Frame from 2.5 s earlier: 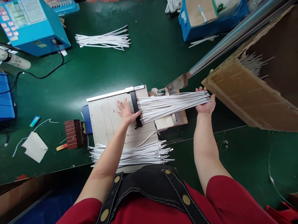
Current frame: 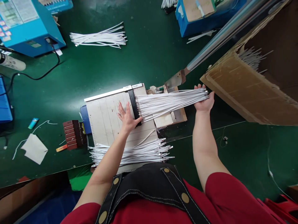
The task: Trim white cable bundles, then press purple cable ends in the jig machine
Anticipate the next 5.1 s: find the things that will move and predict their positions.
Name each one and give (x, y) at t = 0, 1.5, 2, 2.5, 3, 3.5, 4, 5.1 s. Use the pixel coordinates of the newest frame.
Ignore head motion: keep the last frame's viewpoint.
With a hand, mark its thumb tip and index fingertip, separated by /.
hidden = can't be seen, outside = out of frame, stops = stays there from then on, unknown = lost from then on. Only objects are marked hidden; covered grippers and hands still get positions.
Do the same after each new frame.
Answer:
white cable bundle: (171, 102) (172, 101) (166, 101) (166, 100) (167, 101) (171, 99) (170, 99) (163, 101)
metal cutter lever with blade: (228, 36) (228, 36) (230, 50) (234, 79) (188, 134) (188, 122) (193, 128) (200, 47)
left hand: (142, 118)/(128, 103) (155, 111)/(141, 98) (154, 110)/(140, 97) (154, 109)/(140, 96) (155, 109)/(140, 96) (156, 109)/(141, 95) (153, 109)/(141, 94) (154, 107)/(151, 96)

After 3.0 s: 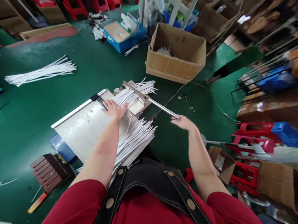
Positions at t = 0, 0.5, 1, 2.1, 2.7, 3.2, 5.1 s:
white cable bundle: (132, 93) (134, 90) (134, 91) (132, 97) (145, 93) (183, 42) hidden
metal cutter lever with blade: (156, 104) (151, 96) (152, 92) (122, 37) stops
left hand: (126, 103)/(110, 99) (127, 101)/(110, 97) (125, 103)/(110, 97) (127, 104)/(119, 97) (140, 91)/(138, 96) (153, 73)/(142, 71) (110, 137)/(103, 131)
right hand: (173, 113)/(173, 112) (162, 109)/(167, 103) (162, 101)/(162, 104) (144, 92)/(139, 88) (147, 85)/(148, 90) (175, 57)/(171, 59) (143, 129)/(139, 124)

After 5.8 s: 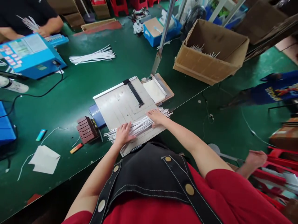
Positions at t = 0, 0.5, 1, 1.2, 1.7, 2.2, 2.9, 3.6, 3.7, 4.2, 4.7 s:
white cable bundle: hidden hidden hidden (138, 118) (101, 111) (128, 88) (131, 79) (134, 90) (136, 96) (130, 92) (133, 96)

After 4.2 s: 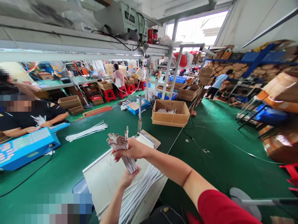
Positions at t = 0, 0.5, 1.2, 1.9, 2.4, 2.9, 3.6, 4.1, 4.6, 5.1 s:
white cable bundle: (125, 153) (127, 155) (131, 154) (154, 128) (138, 146) (124, 158) (124, 158) (134, 144) (151, 147) (148, 139)
left hand: (139, 170)/(139, 169) (140, 171)/(139, 171) (138, 172)/(136, 171) (131, 187)/(129, 177) (141, 173)/(132, 158) (137, 170)/(136, 170) (127, 170)/(129, 164) (134, 163)/(139, 161) (142, 164)/(144, 167) (134, 155)/(130, 151)
right hand: (114, 160)/(114, 156) (119, 160)/(117, 157) (123, 153)/(124, 154) (147, 127)/(147, 126) (128, 143)/(128, 144) (114, 165)/(116, 162) (116, 160)/(115, 161) (128, 137)/(128, 138) (156, 131)/(157, 130) (153, 128)/(154, 128)

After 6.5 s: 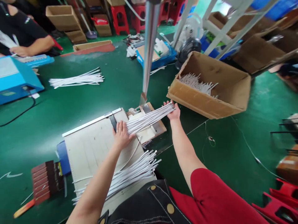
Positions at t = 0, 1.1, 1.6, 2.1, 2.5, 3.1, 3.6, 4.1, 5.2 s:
left hand: (133, 132)/(124, 123) (117, 128)/(104, 124) (120, 130)/(105, 121) (120, 126)/(105, 117) (122, 128)/(104, 119) (123, 134)/(105, 125) (122, 135)/(106, 128) (123, 135)/(106, 129) (129, 138)/(113, 125)

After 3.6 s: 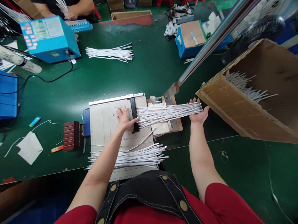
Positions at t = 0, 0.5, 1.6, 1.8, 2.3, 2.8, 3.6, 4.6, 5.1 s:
white cable bundle: (169, 113) (169, 114) (169, 113) (169, 113) (166, 113) (163, 111) (166, 114) (166, 111) (188, 121)
metal cutter lever with blade: (210, 45) (210, 45) (210, 45) (210, 45) (210, 45) (213, 91) (177, 140) (189, 64) (189, 64)
left hand: (137, 120)/(125, 108) (138, 120)/(124, 109) (143, 125)/(131, 108) (150, 121)/(141, 107) (150, 119)/(140, 108) (151, 118)/(141, 106) (152, 118)/(141, 106) (159, 121)/(159, 109) (184, 112)/(182, 113)
right hand: (208, 105)/(200, 100) (208, 106)/(200, 100) (208, 105)/(200, 100) (208, 106)/(200, 100) (213, 94)/(210, 93) (230, 96)/(215, 105) (182, 159)/(185, 162) (179, 119)/(178, 105) (192, 115)/(186, 117)

